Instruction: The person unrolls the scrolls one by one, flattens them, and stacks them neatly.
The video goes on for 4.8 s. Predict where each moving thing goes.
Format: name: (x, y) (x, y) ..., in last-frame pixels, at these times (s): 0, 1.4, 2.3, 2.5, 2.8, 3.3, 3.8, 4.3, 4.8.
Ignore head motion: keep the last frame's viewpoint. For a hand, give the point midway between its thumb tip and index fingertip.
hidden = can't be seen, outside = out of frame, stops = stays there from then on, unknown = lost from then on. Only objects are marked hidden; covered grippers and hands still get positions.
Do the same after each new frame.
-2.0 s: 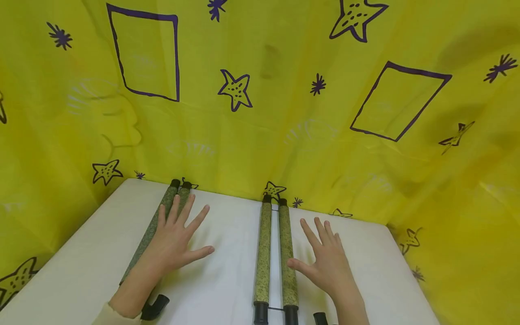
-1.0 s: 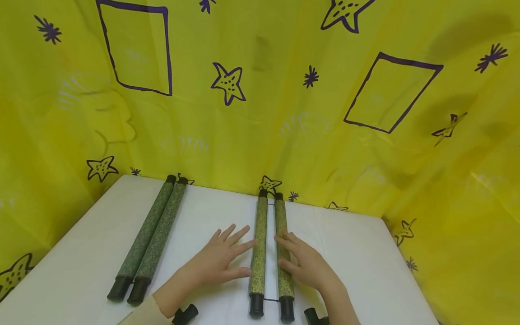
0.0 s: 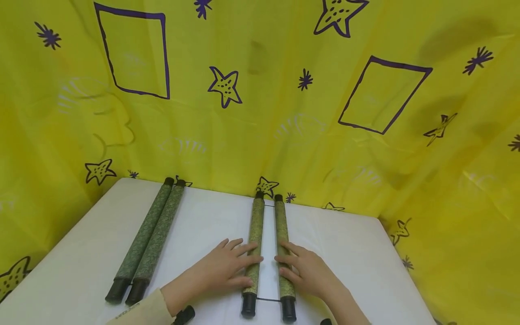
left hand: (263, 271) (255, 265) (249, 262) (246, 261) (242, 258) (238, 259) (236, 258) (229, 256) (226, 254)
right hand: (281, 266) (292, 266) (299, 266) (300, 266) (301, 266) (304, 267) (307, 269) (309, 269) (314, 269)

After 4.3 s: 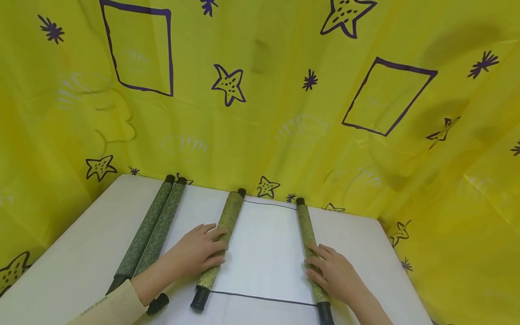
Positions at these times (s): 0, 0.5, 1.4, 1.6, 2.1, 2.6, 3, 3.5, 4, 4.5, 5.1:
left hand: (230, 255) (227, 253) (220, 256) (218, 253) (212, 252) (208, 252) (205, 250) (199, 252) (197, 249) stops
right hand: (310, 269) (314, 269) (320, 270) (322, 268) (325, 271) (326, 272) (330, 270) (333, 271) (339, 270) (341, 270) (348, 273)

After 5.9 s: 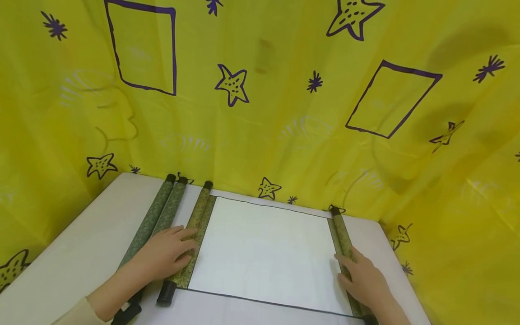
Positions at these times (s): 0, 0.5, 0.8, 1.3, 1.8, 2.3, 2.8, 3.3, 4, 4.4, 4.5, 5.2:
olive-gold patterned scroll: (269, 250) (304, 250) stops
dark green patterned scroll: (154, 229) (154, 229) (154, 229) (154, 229) (156, 232) (159, 232) (201, 229) (235, 231) (244, 233) stops
left hand: (195, 254) (158, 234) (147, 229) (150, 232) (159, 230) (166, 222) (205, 220) (235, 221) (242, 222) (241, 221) (241, 220) (239, 217)
right hand: (339, 267) (281, 248) (235, 242) (176, 237) (153, 237) (166, 229) (205, 226) (244, 227) (258, 229) (261, 228) stops

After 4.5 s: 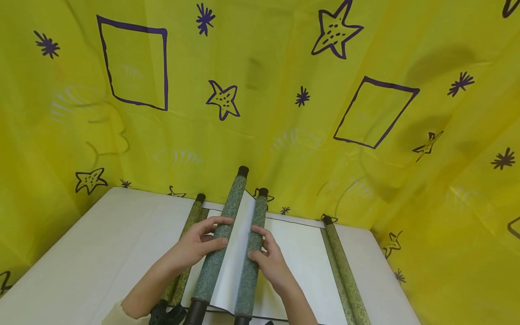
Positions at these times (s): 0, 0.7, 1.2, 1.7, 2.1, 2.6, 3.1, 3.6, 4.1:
left hand: (233, 231) (231, 228) (230, 228) (229, 226) (228, 226) (226, 224) (223, 224) (220, 222) (218, 221)

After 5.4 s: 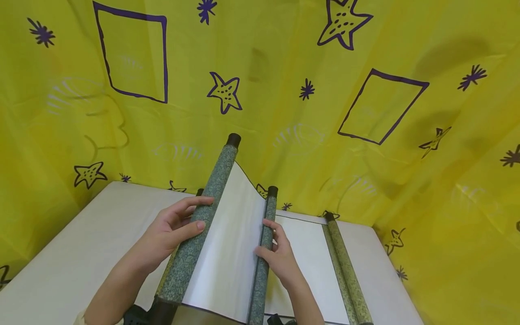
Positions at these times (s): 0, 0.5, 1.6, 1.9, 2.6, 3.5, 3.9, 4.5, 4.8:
dark green patterned scroll: (232, 235) (230, 235) (227, 234) (228, 235) (239, 241) (245, 249) (244, 251) stops
left hand: (210, 214) (207, 212) (198, 207) (197, 206) (202, 224) (197, 236) (197, 239) (190, 241) (187, 243)
right hand: (263, 234) (262, 235) (264, 234) (268, 236) (290, 235) (301, 234) (302, 235) stops

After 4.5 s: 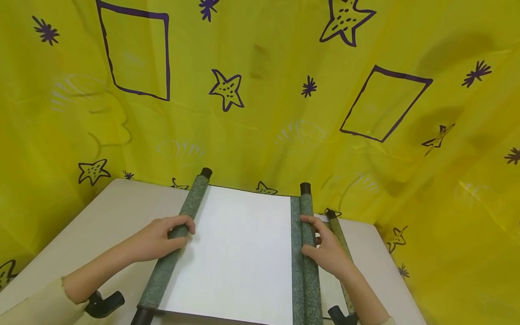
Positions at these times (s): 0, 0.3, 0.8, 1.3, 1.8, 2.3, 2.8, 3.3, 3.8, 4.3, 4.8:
dark green patterned scroll: (244, 248) (242, 248) (242, 249) (242, 249) (240, 250) (238, 249) (238, 251) (237, 249) (234, 249) (230, 249) (229, 249)
left hand: (192, 238) (190, 240) (187, 238) (184, 234) (181, 233) (177, 232) (175, 233) (171, 230) (166, 228) (158, 226) (153, 228)
right hand: (305, 232) (308, 233) (310, 234) (312, 234) (313, 234) (314, 235) (317, 237) stops

